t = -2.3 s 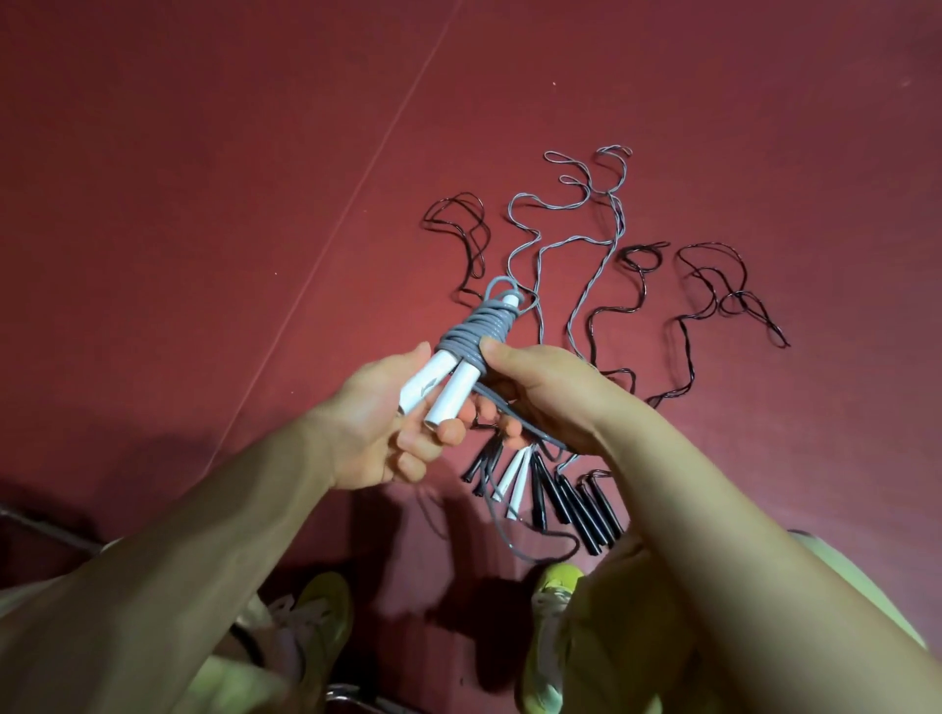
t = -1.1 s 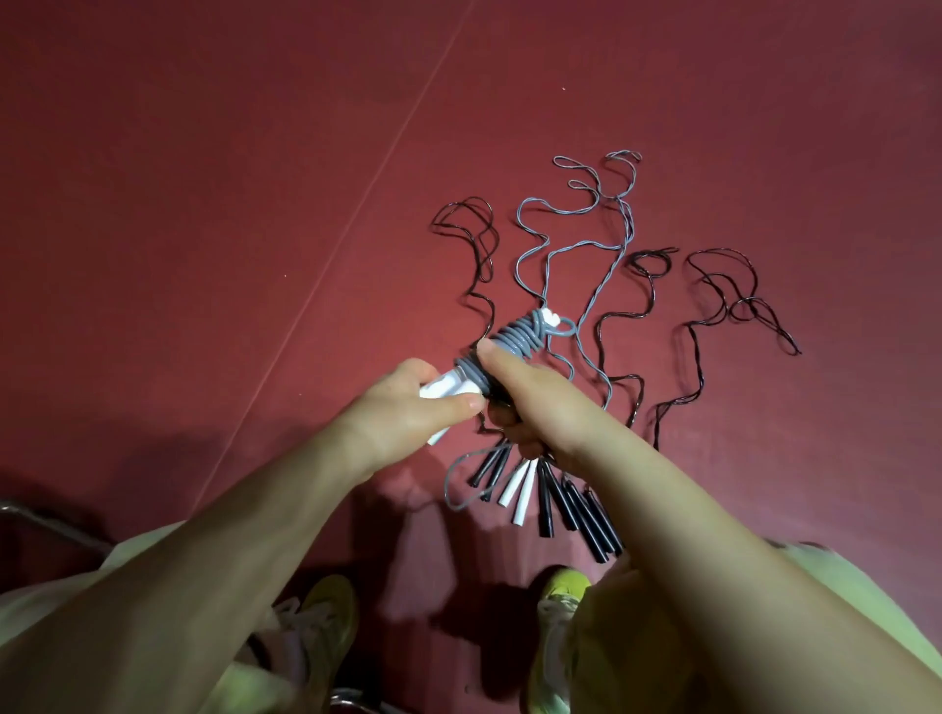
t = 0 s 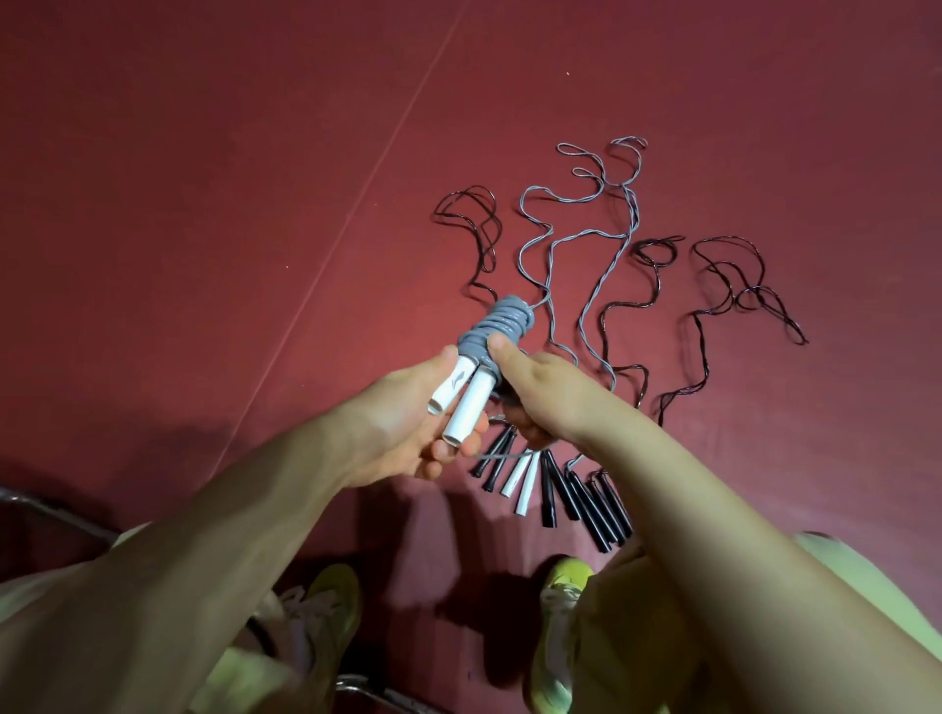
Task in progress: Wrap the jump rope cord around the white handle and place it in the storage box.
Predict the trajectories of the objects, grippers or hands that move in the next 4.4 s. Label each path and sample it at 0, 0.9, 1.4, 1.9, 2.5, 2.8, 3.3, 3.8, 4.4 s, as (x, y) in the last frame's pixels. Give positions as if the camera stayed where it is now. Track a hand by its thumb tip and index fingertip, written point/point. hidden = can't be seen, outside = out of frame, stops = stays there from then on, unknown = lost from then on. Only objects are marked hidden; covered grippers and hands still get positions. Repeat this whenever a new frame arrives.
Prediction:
gray jump rope with white handles: (486, 347) (494, 344) (502, 330) (487, 340) (484, 345) (493, 356) (498, 336) (483, 350) (491, 350)
left hand: (457, 343)/(490, 417) (497, 416)/(502, 427) (463, 335)/(552, 429) (471, 337)/(502, 417) (463, 357)/(466, 401) (466, 370)/(453, 376) (490, 355)/(501, 419) (449, 331)/(482, 419) (469, 355)/(449, 400)
right hand: (486, 330)/(505, 394) (475, 339)/(492, 377) (501, 336)/(446, 337) (485, 329)/(489, 415) (482, 337)/(491, 423) (476, 330)/(476, 415) (497, 344)/(497, 368) (486, 344)/(497, 408) (477, 341)/(500, 415)

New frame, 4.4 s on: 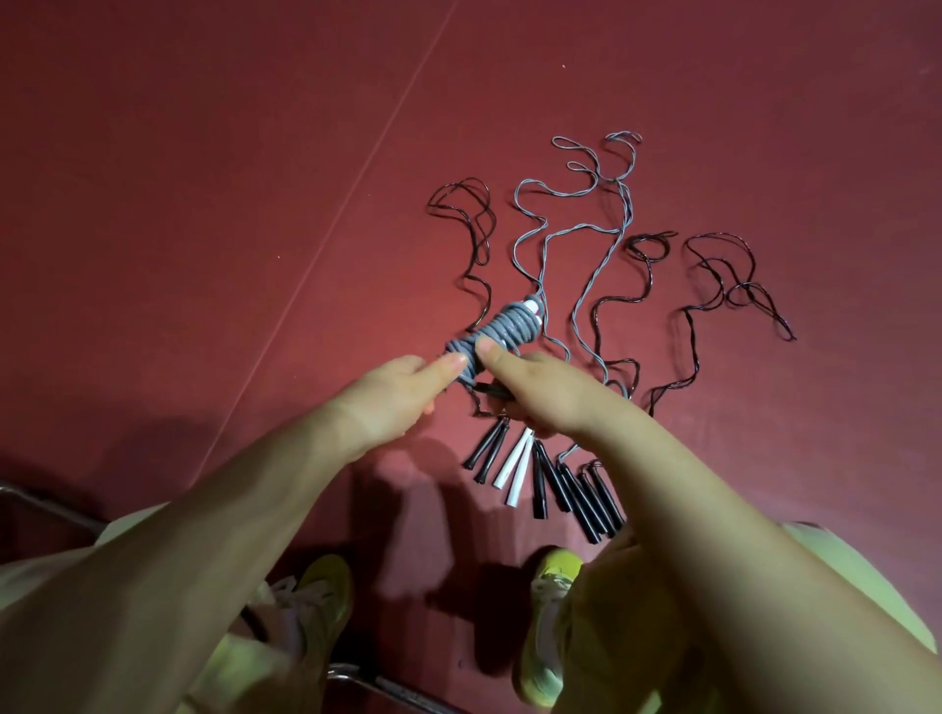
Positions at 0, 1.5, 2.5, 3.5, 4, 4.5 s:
gray jump rope with white handles: (486, 342) (479, 361) (486, 358) (481, 368) (475, 385) (426, 358)
left hand: (463, 346)/(442, 391) (448, 325)/(473, 415) (500, 382)/(457, 399) (472, 353)/(482, 415) (473, 381)/(489, 358) (448, 322)/(452, 335)
right hand: (471, 332)/(494, 406) (480, 344)/(497, 401) (487, 343)/(515, 369) (483, 373)/(489, 394) (498, 396)/(485, 383) (515, 327)/(536, 342)

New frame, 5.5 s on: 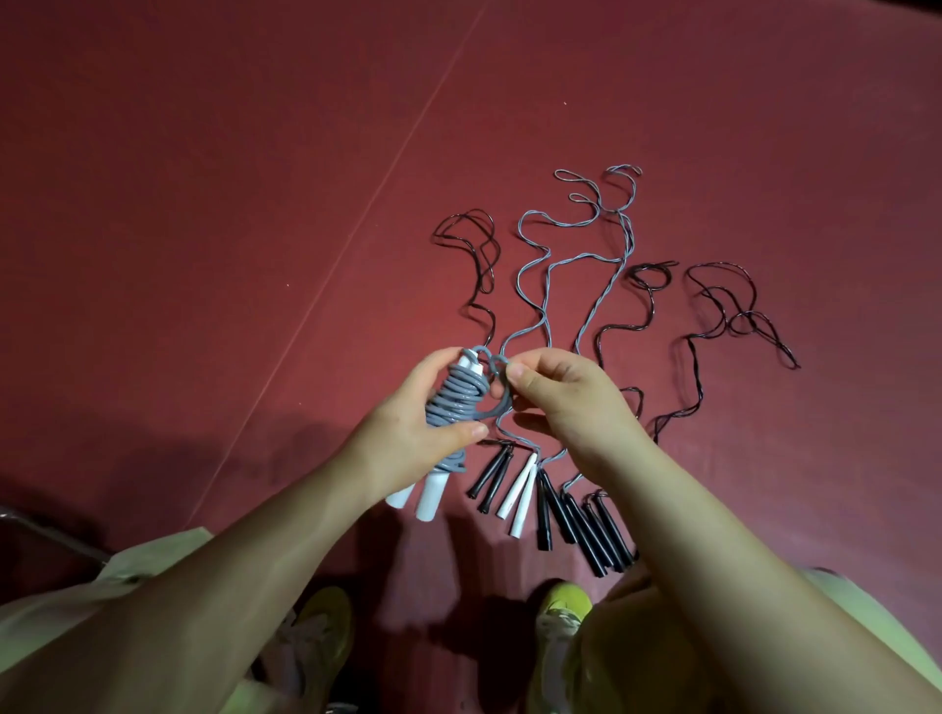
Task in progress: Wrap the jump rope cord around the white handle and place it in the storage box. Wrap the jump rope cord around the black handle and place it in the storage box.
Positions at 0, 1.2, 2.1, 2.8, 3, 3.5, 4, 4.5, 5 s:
gray jump rope with white handles: (453, 415) (465, 421) (490, 405) outside outside (819, 678) hidden hidden hidden
left hand: (488, 430)/(480, 352) (498, 429)/(489, 343) (526, 382)/(504, 327) outside outside/(908, 650) (880, 674)/(839, 636) (766, 444)/(748, 434) (487, 408)/(484, 420) (483, 450)/(486, 461)
right hand: (506, 366)/(499, 386) (519, 343)/(495, 364) (582, 319)/(552, 367) (936, 663)/(903, 651) outside (819, 684)/(798, 682) (776, 485)/(749, 482) (531, 400)/(527, 404) (489, 460)/(497, 442)

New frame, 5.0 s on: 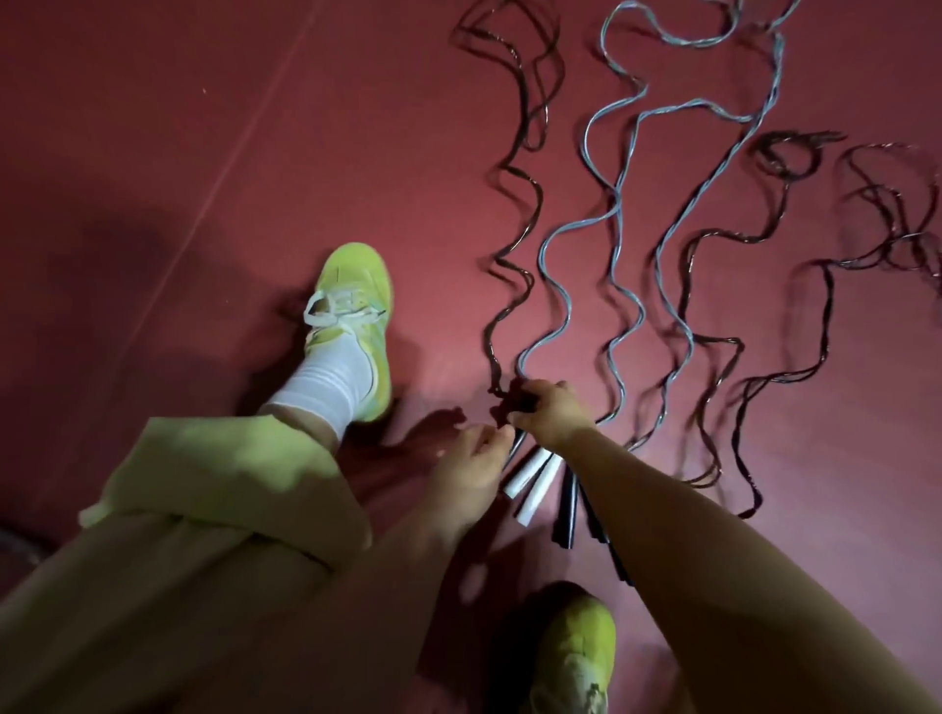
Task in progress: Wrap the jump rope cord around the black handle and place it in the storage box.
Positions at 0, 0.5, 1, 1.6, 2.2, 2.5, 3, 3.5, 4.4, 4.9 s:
dark jump rope with black handles: (518, 417) (549, 461) outside outside (488, 618) outside hidden outside (495, 492) outside
left hand: (506, 431)/(509, 452) (546, 394)/(544, 394) outside unknown
right hand: (507, 424)/(520, 393) (577, 389)/(579, 432) unknown

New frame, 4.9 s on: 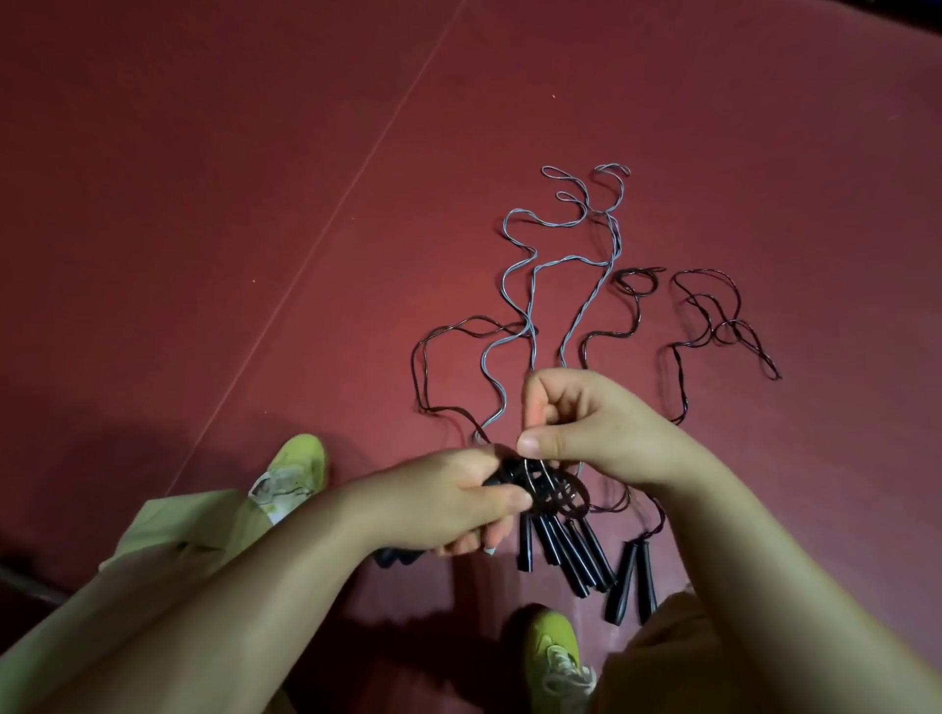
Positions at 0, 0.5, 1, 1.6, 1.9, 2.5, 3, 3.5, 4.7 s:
dark jump rope with black handles: (486, 486) (471, 444) (455, 433) (469, 416) (477, 425) (472, 426) (471, 405) (490, 423) (480, 396)
left hand: (521, 488)/(510, 505) (507, 417)/(501, 441) (471, 388)/(497, 441) (478, 414)/(432, 443) (484, 449)/(454, 447) (474, 386)/(490, 457) (451, 391)/(448, 448) (490, 433)/(456, 458) (469, 402)/(435, 443)
right hand: (509, 446)/(532, 437) (513, 343)/(492, 399) (496, 385)/(519, 414) (487, 373)/(494, 445) (484, 386)/(501, 442) (492, 371)/(479, 426) (490, 385)/(483, 449) (484, 387)/(509, 434) (494, 371)/(475, 433)

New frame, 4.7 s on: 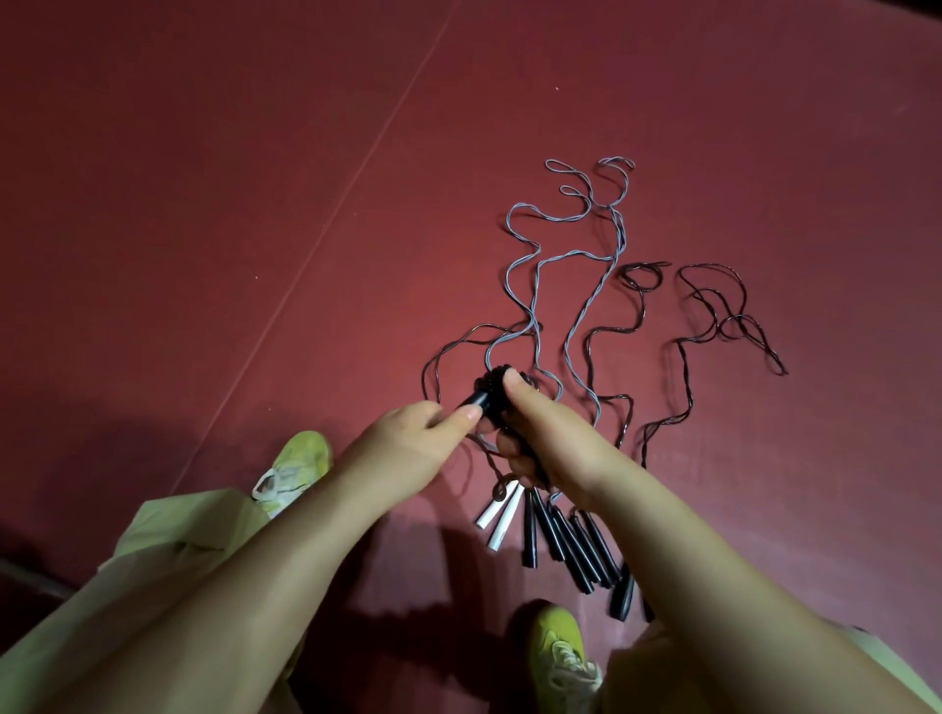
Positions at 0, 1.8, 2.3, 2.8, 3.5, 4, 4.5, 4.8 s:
dark jump rope with black handles: (487, 395) (492, 413) (487, 419) (482, 425) (490, 404) (510, 418) (495, 426) (489, 421)
left hand: (476, 400)/(441, 442) (486, 422)/(451, 440) unknown
right hand: (501, 369)/(482, 431) (491, 388)/(493, 424) unknown

